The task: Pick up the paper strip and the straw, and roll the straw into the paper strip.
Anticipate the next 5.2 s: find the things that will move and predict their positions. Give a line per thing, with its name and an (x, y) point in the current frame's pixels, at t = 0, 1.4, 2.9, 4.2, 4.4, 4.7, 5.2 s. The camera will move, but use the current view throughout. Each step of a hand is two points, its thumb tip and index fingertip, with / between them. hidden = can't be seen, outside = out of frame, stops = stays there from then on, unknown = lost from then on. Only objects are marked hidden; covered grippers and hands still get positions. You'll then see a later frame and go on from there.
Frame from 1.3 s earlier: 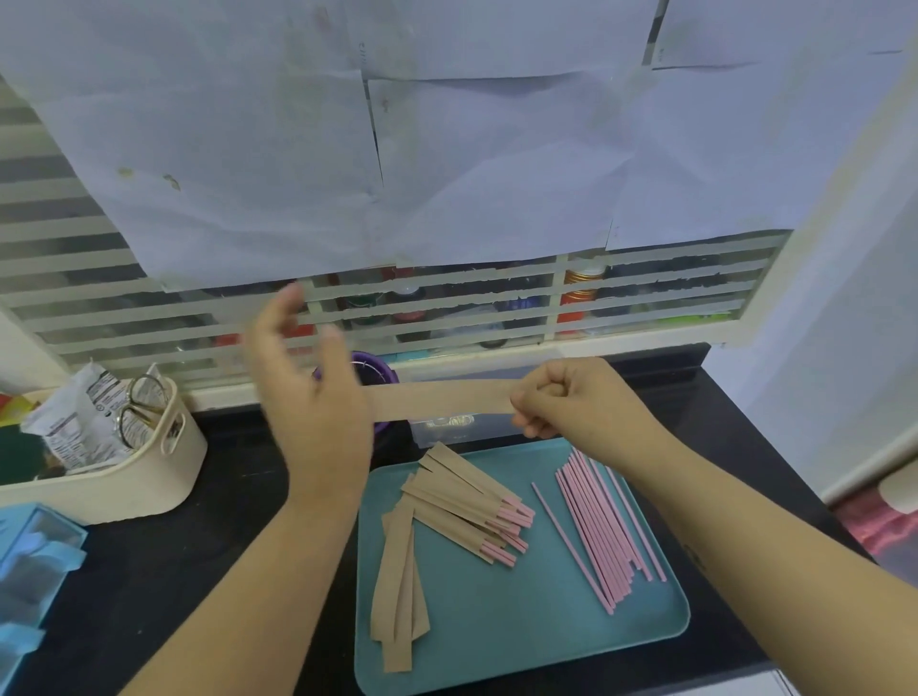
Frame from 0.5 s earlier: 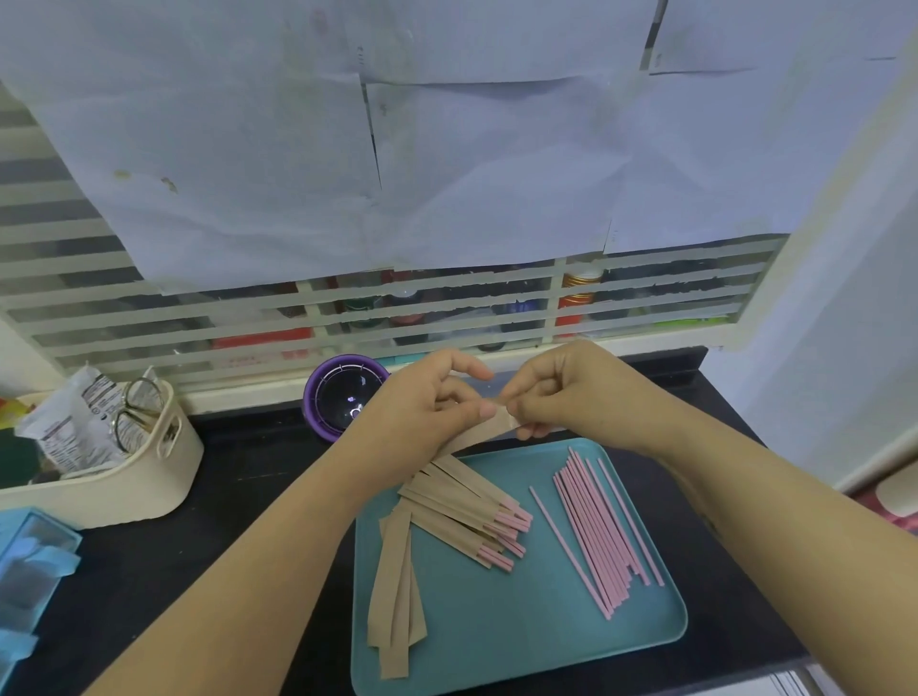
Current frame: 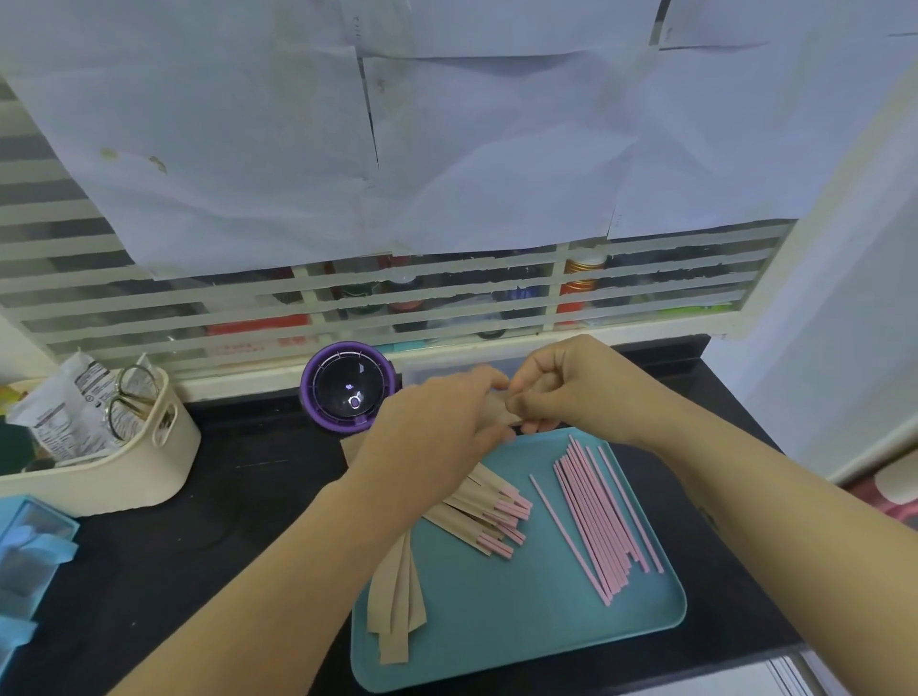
brown paper sleeve: (427, 428) (430, 474) (454, 451) (457, 446) (449, 448) stops
pink straw: (568, 538) (584, 297) (600, 310) (588, 275) (596, 273) (603, 275) (593, 300)
left hand: (515, 414)/(511, 374) (469, 412)/(474, 423) (497, 390)/(498, 388) (479, 386)/(498, 391) (480, 386)/(498, 385) (482, 380)/(500, 382) (474, 378)/(493, 375)
right hand: (507, 405)/(505, 404) (553, 316)/(525, 315) (529, 338)/(514, 347) (503, 333)/(482, 330) (511, 331)/(491, 331) (517, 332)/(495, 331) (500, 342)/(483, 350)

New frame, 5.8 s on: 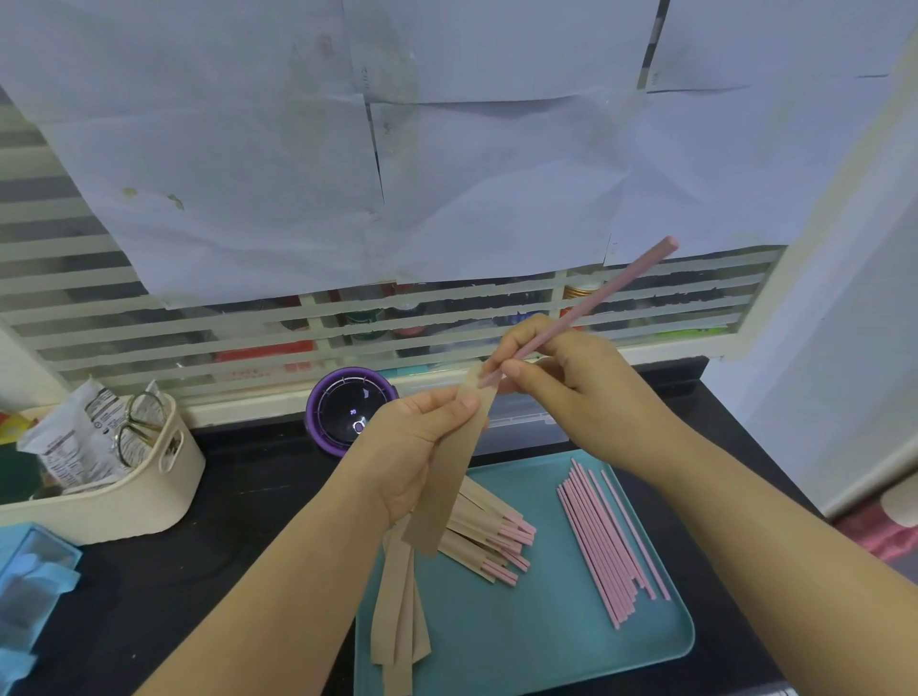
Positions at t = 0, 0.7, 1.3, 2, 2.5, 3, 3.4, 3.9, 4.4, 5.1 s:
brown paper sleeve: (449, 464) (458, 464) (473, 494) (470, 486) (463, 480) (463, 475) (457, 508) (456, 509) (463, 457) (470, 472)
pink straw: (578, 311) (560, 310) (543, 345) (519, 380) (471, 449) (462, 448) (454, 477) (453, 479) (462, 431) (473, 444)
pink straw: hidden hidden hidden hidden hidden hidden hidden (583, 539) (601, 287) (549, 317)
left hand: (474, 396)/(491, 398) (492, 412)/(501, 412) (501, 437)/(514, 426) (519, 425)/(521, 421) (495, 410)/(498, 402) (481, 424)/(483, 410) (468, 452)/(473, 438) (471, 449)/(477, 440) (474, 407)/(480, 389) (494, 421)/(506, 403)
right hand: (500, 363)/(487, 363) (513, 360)/(504, 357) (513, 387)/(502, 386) (541, 314)/(547, 269) (480, 379)/(482, 337) (576, 502)/(576, 504) (588, 552)/(592, 550) (573, 526)/(574, 507) (573, 289)/(569, 279) (543, 303)/(537, 309)

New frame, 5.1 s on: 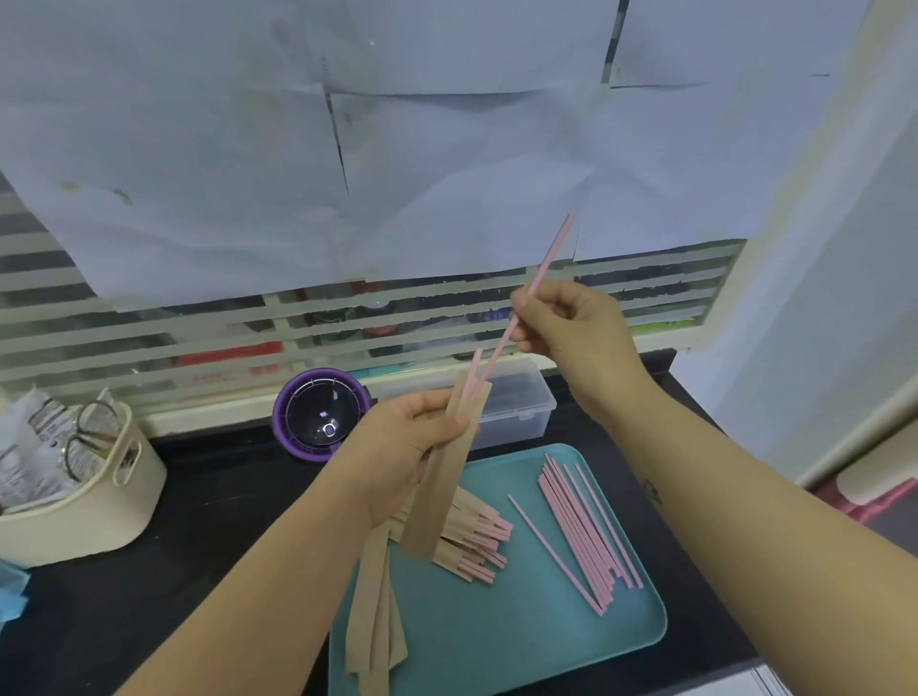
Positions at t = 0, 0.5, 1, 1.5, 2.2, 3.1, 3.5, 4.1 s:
brown paper sleeve: (443, 471) (472, 479) (459, 475) (426, 495) (438, 510) (443, 504) (443, 504) hidden
pink straw: (448, 442) (475, 450) (459, 446) (445, 491) (453, 509) hidden hidden hidden
pink straw: (521, 310) (515, 351) (466, 447) (446, 497) (453, 514) hidden hidden hidden
brown paper sleeve: (366, 598) (366, 598) (366, 598) (366, 598) (373, 582) (449, 418) (445, 435) (440, 493)
left hand: (468, 418)/(480, 399) (493, 424)/(505, 403) (475, 418)/(488, 393) (403, 491)/(411, 467) (386, 590)/(371, 550) (430, 469)/(440, 466) (383, 397)/(393, 382) (454, 395)/(450, 366)
right hand: (514, 296)/(508, 302) (513, 293)/(542, 212) (480, 373)/(466, 320) (500, 484)/(504, 489) (497, 512)/(496, 506) (463, 384)/(453, 393) (480, 455)/(479, 464) (455, 435)/(451, 406)

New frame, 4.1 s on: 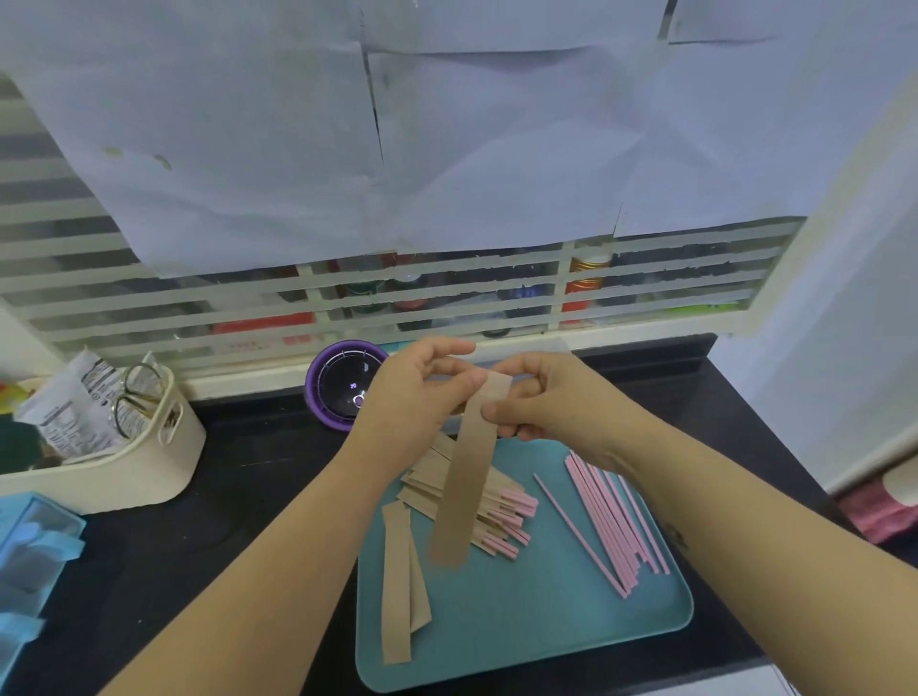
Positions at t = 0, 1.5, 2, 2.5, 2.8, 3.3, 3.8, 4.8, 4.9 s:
brown paper sleeve: (468, 468) (466, 445) (429, 461) (421, 476) (417, 466) (421, 457) (437, 446) (440, 479) (440, 479)
pink straw: (579, 535) (579, 535) (573, 539) (580, 337) (595, 318) (584, 329) (593, 311) (586, 306) (580, 306)
left hand: (482, 371)/(479, 341) (501, 435)/(496, 441) (465, 448)/(467, 450) (463, 416)/(462, 430) (460, 397)/(466, 408) (467, 379)/(480, 389) (473, 381)/(485, 386) (486, 401)/(495, 402) (490, 402)/(496, 406)
right hand: (482, 411)/(478, 382) (525, 422)/(521, 427) (580, 527)/(573, 514) (569, 354)/(551, 334) (554, 306)/(508, 322) (505, 345)/(494, 345) (516, 333)/(497, 337) (515, 346)/(509, 344) (513, 348)/(509, 343)

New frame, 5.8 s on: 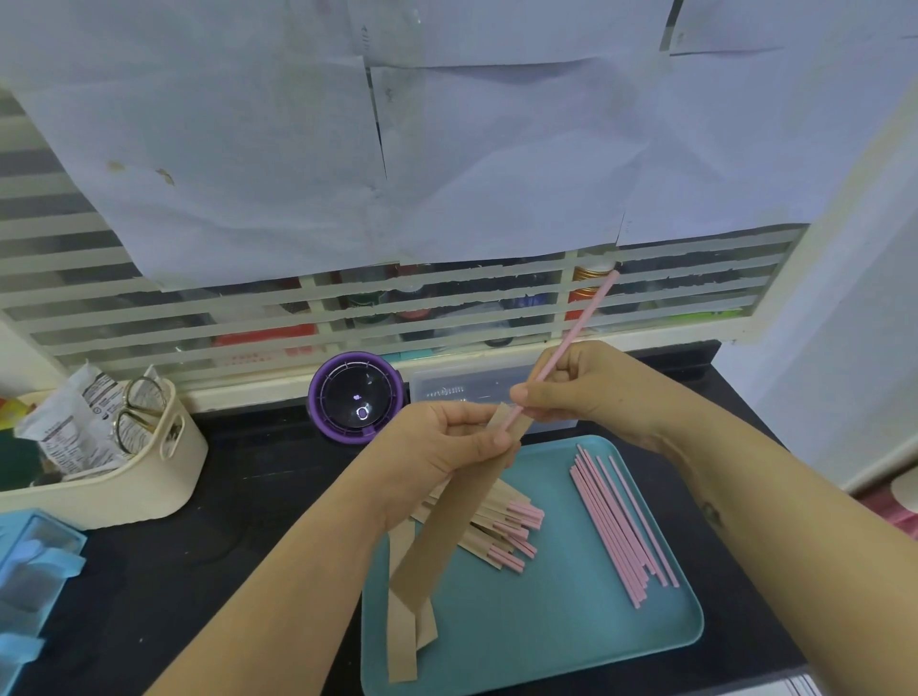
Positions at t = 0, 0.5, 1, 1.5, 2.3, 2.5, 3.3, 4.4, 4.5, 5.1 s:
brown paper sleeve: (456, 509) (465, 519) (478, 521) (476, 473) (451, 480) (446, 482) (431, 487) (462, 463) (468, 461) (480, 477)
pink straw: (549, 364) (525, 384) (492, 454) (486, 441) (455, 452) (450, 455) (435, 464) (472, 428) (477, 429) (487, 443)
pink straw: hidden hidden hidden hidden hidden (603, 536) (572, 455) (545, 327) (540, 335) (512, 406)
left hand: (514, 443)/(526, 421) (517, 448)/(527, 431) (522, 441)/(532, 422) (516, 445)/(517, 430) (477, 454)/(479, 445) (471, 454)/(472, 444) (455, 458)/(459, 449) (496, 440)/(498, 435) (502, 440)/(502, 435) (515, 447)/(520, 453)
right hand: (502, 390)/(509, 407) (551, 309)/(558, 274) (498, 386)/(499, 342) (507, 381)/(520, 342) (606, 535)/(604, 528) (603, 526)/(608, 519) (569, 440)/(562, 438) (529, 317)/(509, 343) (523, 329)/(499, 356) (529, 336)/(529, 289)

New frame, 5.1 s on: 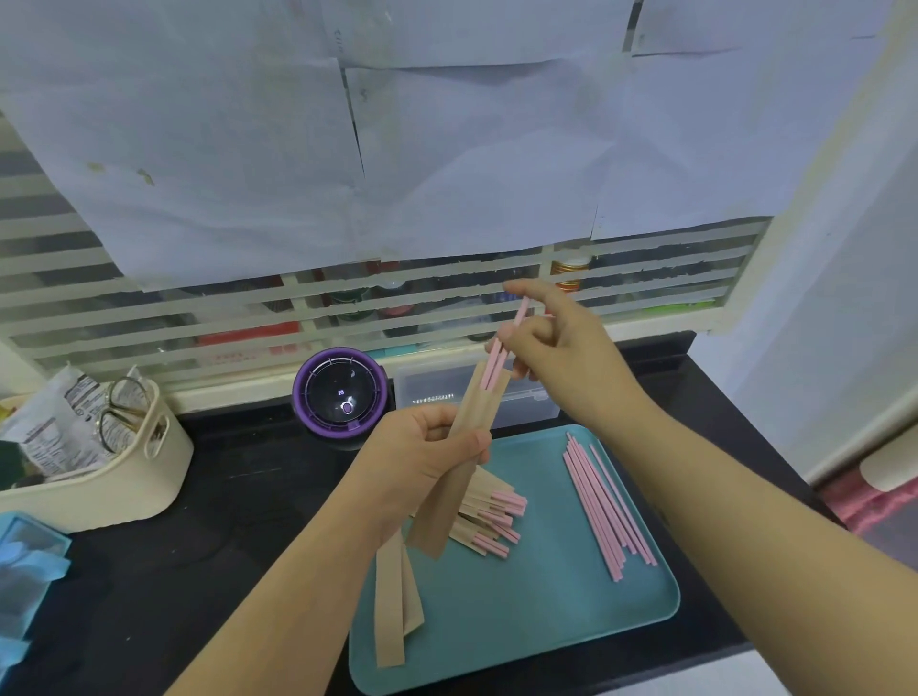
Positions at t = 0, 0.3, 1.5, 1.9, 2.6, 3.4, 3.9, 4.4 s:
pink straw: (465, 428) (457, 425) (470, 461) (468, 474) (476, 476) stops
pink straw: (486, 390) (464, 429) (468, 466) (465, 478) (473, 480) stops
brown paper sleeve: (389, 587) (389, 587) (389, 587) (386, 582) (391, 571) (387, 538) (400, 424) (437, 426)
pink straw: hidden hidden hidden hidden hidden (567, 528) (550, 369) (540, 354)
left hand: (490, 430)/(495, 435) (481, 426)/(489, 417) (376, 529)/(381, 501) (403, 564)/(393, 525) (384, 551)/(374, 517) (383, 513)/(381, 520) (409, 395)/(413, 392) (456, 408)/(456, 372)
right hand: (501, 322)/(501, 279) (480, 366)/(471, 308) (512, 472)/(510, 477) (512, 488)/(508, 484) (583, 512)/(582, 492) (564, 516)/(553, 497) (535, 362)/(525, 366) (480, 356)/(477, 349)

